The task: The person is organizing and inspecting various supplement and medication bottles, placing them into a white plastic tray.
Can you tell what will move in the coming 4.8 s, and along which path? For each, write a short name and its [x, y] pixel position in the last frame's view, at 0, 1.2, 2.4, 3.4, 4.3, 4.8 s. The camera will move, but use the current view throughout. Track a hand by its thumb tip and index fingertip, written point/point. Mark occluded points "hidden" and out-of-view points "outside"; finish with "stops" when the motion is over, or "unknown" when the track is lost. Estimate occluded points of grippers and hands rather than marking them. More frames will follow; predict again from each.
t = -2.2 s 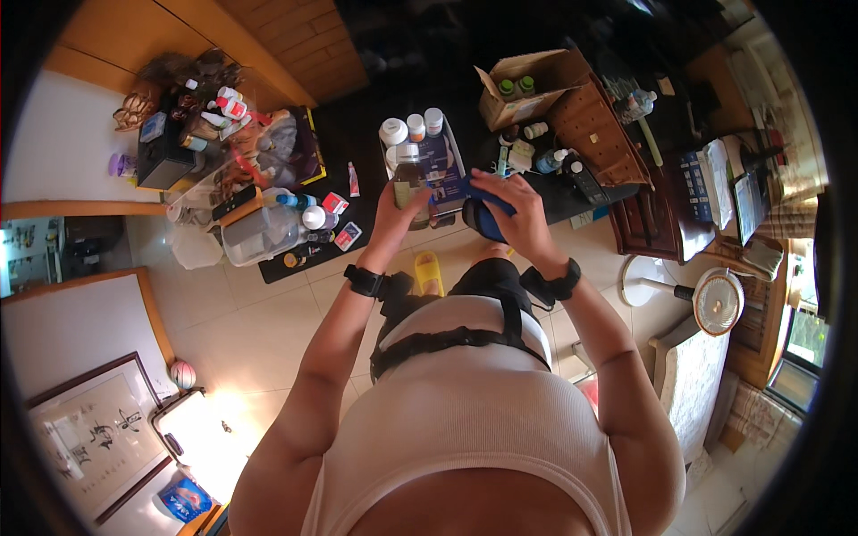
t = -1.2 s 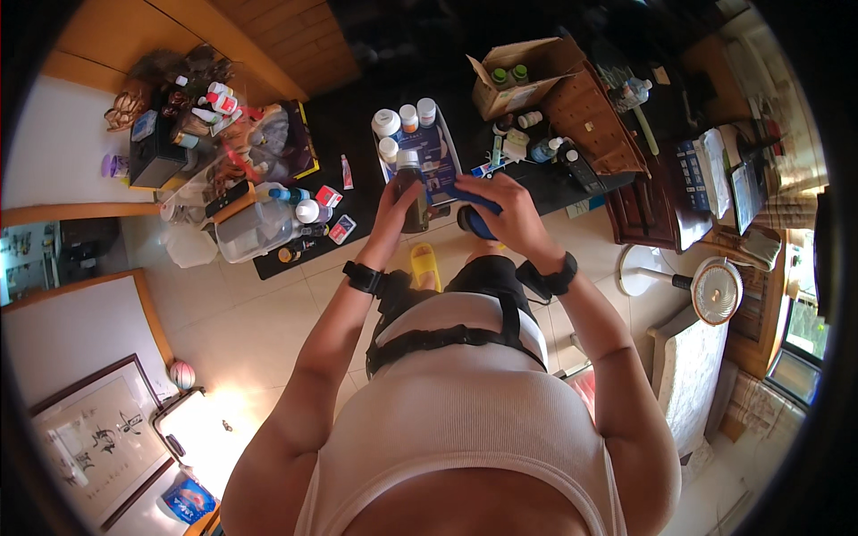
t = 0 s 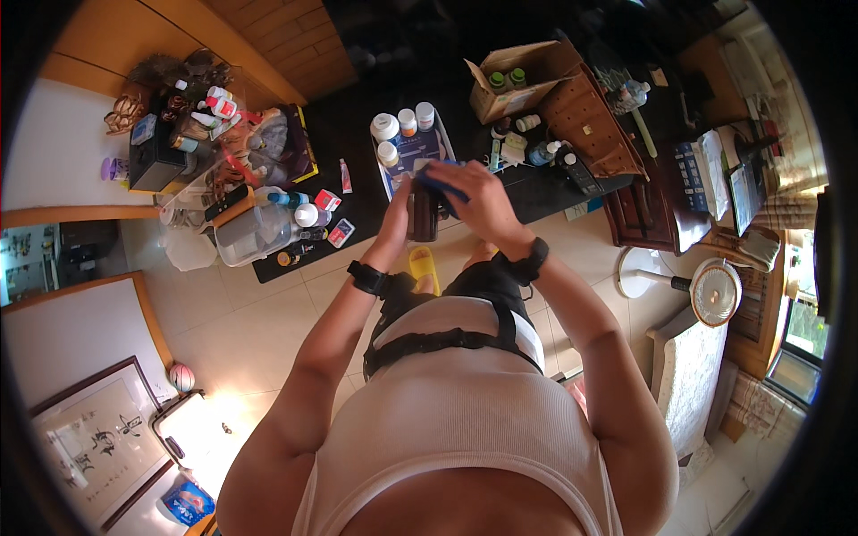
blue cleaning cloth: [441, 189] [433, 242] [570, 216] [581, 207] [507, 251] [483, 219]
dark bottle with pale green label and white cap: [422, 208] [406, 194] [399, 149] [406, 145] stops
dark bottle with yellow label and white cap: [564, 157] [564, 157] [564, 157] [571, 164] [478, 213] [416, 188]
left hand: [407, 174]/[433, 178] [397, 163]/[412, 167] [398, 160]/[389, 138] [459, 187]/[459, 171] [469, 229]/[464, 194] [434, 200]/[424, 175]
right hand: [453, 190]/[436, 166] [445, 251]/[421, 239] [573, 218]/[566, 199] [578, 176]/[582, 168] [489, 232]/[494, 196] [488, 214]/[479, 188]

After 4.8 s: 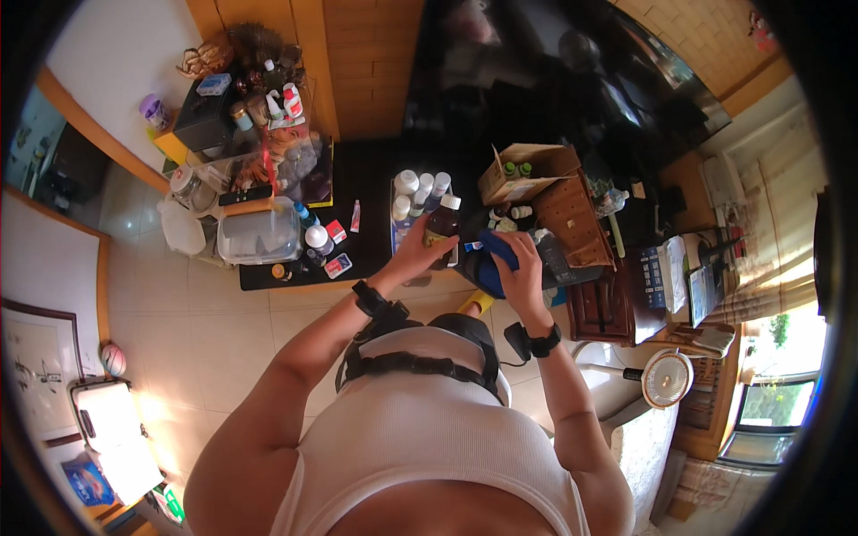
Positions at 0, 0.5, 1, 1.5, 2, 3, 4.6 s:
blue cleaning cloth: [493, 261] [476, 254] [519, 289] [500, 237] [493, 288] [508, 283] [486, 257]
dark bottle with yellow label and white cap: [441, 229] [455, 256] [461, 239] [464, 251] [462, 229] [467, 239] [468, 227]
left hand: [455, 241]/[447, 222] [444, 240]/[455, 232] [472, 242]/[464, 239] [453, 221]/[458, 227] [459, 213]/[460, 218] [464, 216]/[473, 227] [464, 206]/[474, 222]
right hand: [497, 258]/[496, 236] [484, 277]/[477, 244] [524, 284]/[524, 263] [499, 248]/[503, 216] [496, 286]/[485, 268] [509, 276]/[504, 257] [493, 267]/[487, 241]

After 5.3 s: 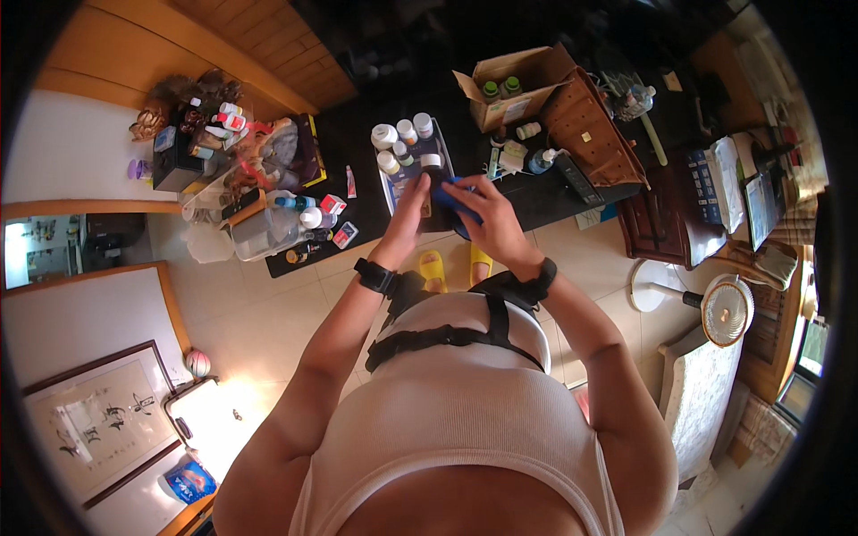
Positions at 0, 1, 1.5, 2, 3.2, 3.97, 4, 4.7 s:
blue cleaning cloth: [456, 201] [468, 258] [526, 259] [530, 288] [540, 268] [566, 272] [566, 272] [539, 186]
dark bottle with yellow label and white cap: [432, 196] [422, 184] [433, 175] [414, 149] [424, 144] stops
left hand: [425, 177]/[437, 171] [402, 166]/[418, 163] [445, 184]/[434, 158] [422, 158]/[417, 141] [413, 152]/[412, 144] [408, 180]/[398, 158] [407, 186]/[397, 164] [339, 235]/[329, 219]
right hand: [463, 211]/[449, 185] [472, 254]/[454, 238] [536, 259]/[525, 240] [541, 295]/[537, 269] [548, 281]/[541, 254] [562, 238]/[572, 219] [564, 233]/[575, 216] [538, 157]/[542, 156]

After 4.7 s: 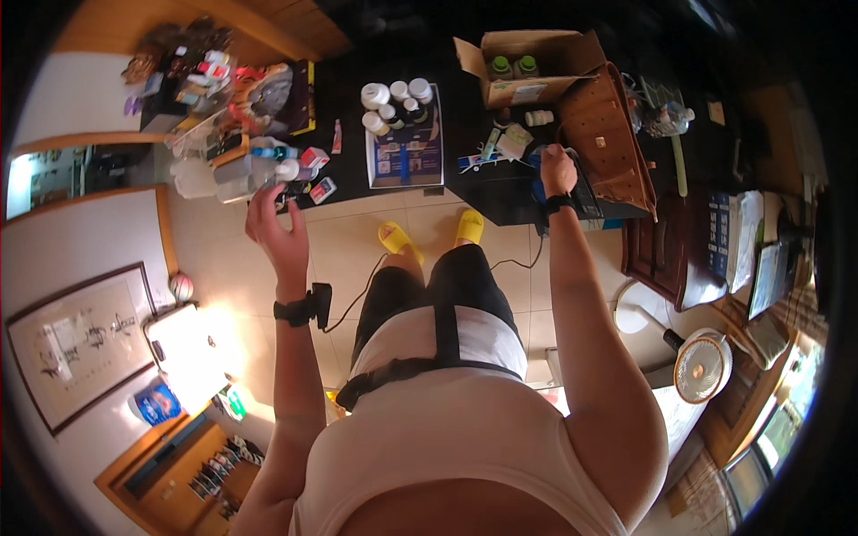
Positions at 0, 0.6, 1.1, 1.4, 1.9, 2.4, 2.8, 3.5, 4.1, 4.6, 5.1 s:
blue cleaning cloth: [538, 181] [559, 258] [550, 311] [537, 328] [525, 326] [499, 278] [513, 264] [463, 192] [496, 190] [446, 240] [489, 195]
clear blue spray bottle: [539, 158] [561, 210] [565, 264] [556, 280] [545, 278] [486, 220] [408, 180] [432, 168] [447, 180] [444, 165] [448, 197]
left hand: [292, 202]/[282, 186] [363, 130]/[363, 117] [403, 113]/[402, 101] [420, 112]/[415, 97] [409, 106]/[414, 99] [470, 246]/[500, 187] [408, 179]/[420, 170] [413, 147]/[441, 154] [449, 161]/[458, 166] [423, 139]/[443, 155] [448, 175]/[464, 183]
right hand: [544, 150]/[549, 150] [574, 217]/[579, 211] [575, 281]/[582, 273] [565, 304]/[574, 297] [551, 303]/[561, 295] [507, 246]/[516, 228] [495, 248]/[501, 220] [458, 194]/[453, 171] [500, 175]/[503, 152] [443, 235]/[430, 213] [489, 175]/[489, 153]

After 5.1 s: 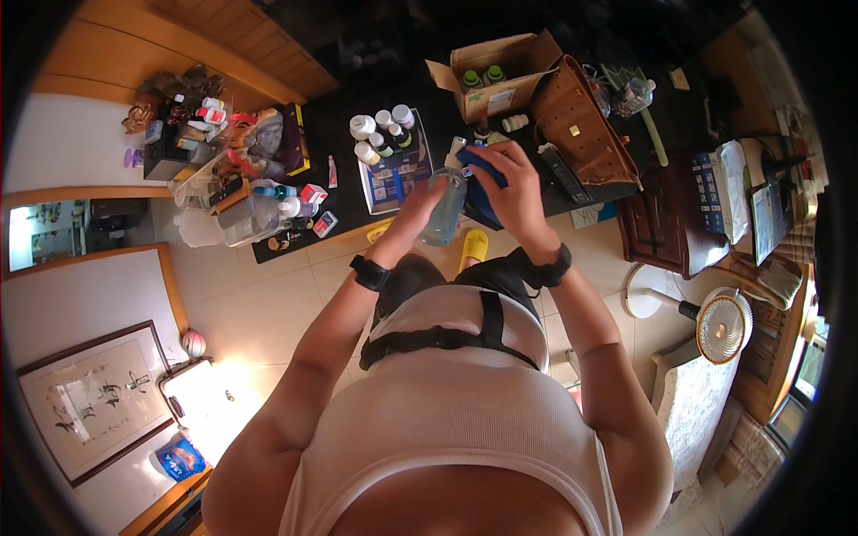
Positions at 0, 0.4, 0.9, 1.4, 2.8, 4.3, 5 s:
blue cleaning cloth: [481, 188] [452, 218] [498, 185] [457, 215] [500, 229] [504, 254] [511, 264]
clear blue spray bottle: [445, 201] [436, 176] [441, 198] [436, 179] [409, 156] [414, 151] [371, 167]
left hand: [442, 180]/[457, 187] [418, 163]/[435, 166] [444, 183]/[445, 182] [416, 158]/[439, 170] [414, 148]/[408, 137] [417, 144]/[411, 130] [365, 168]/[361, 158]
right hand: [478, 170]/[474, 150] [453, 236]/[438, 220] [494, 168]/[489, 148] [455, 221]/[443, 204] [502, 222]/[497, 208] [507, 256]/[506, 241] [514, 263]/[512, 250]

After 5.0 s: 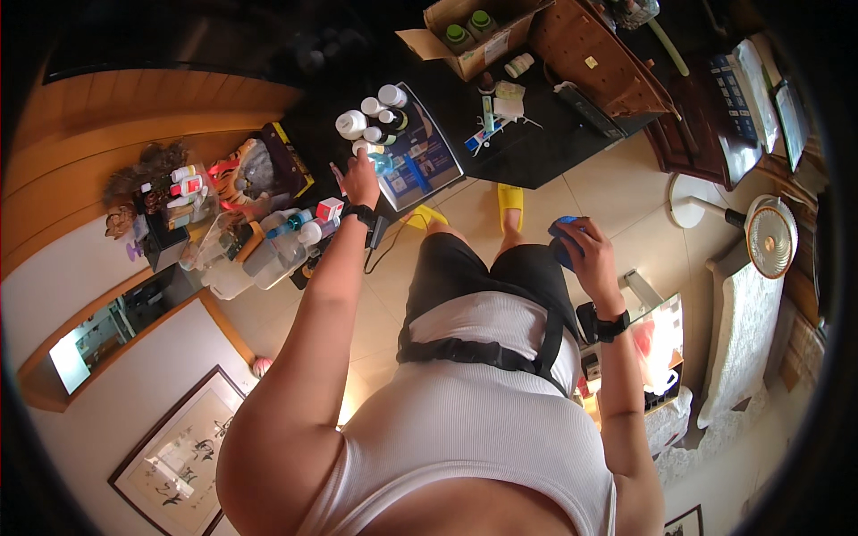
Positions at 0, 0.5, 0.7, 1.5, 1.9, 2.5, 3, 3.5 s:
blue cleaning cloth: [563, 243] [569, 240] [576, 236] [606, 269] [606, 261] [584, 203] [516, 201] [548, 233]
brown bottle with brown cap and beige label: [485, 84] [485, 84] [485, 84] [474, 89] [479, 95] [482, 187] [479, 183] [473, 204]
left hand: [371, 164]/[363, 155] [424, 161]/[418, 144] [471, 120]/[465, 105] [480, 90]/[468, 80] [473, 90]/[465, 81] [458, 149]/[488, 158] [443, 144]/[481, 141] [460, 174]/[480, 174]
right hand: [566, 240]/[561, 226] [572, 237]/[568, 222] [581, 236]/[577, 221] [609, 271]/[609, 255] [609, 262]/[609, 245] [583, 200]/[583, 178] [509, 214]/[502, 195] [548, 207]/[537, 196]

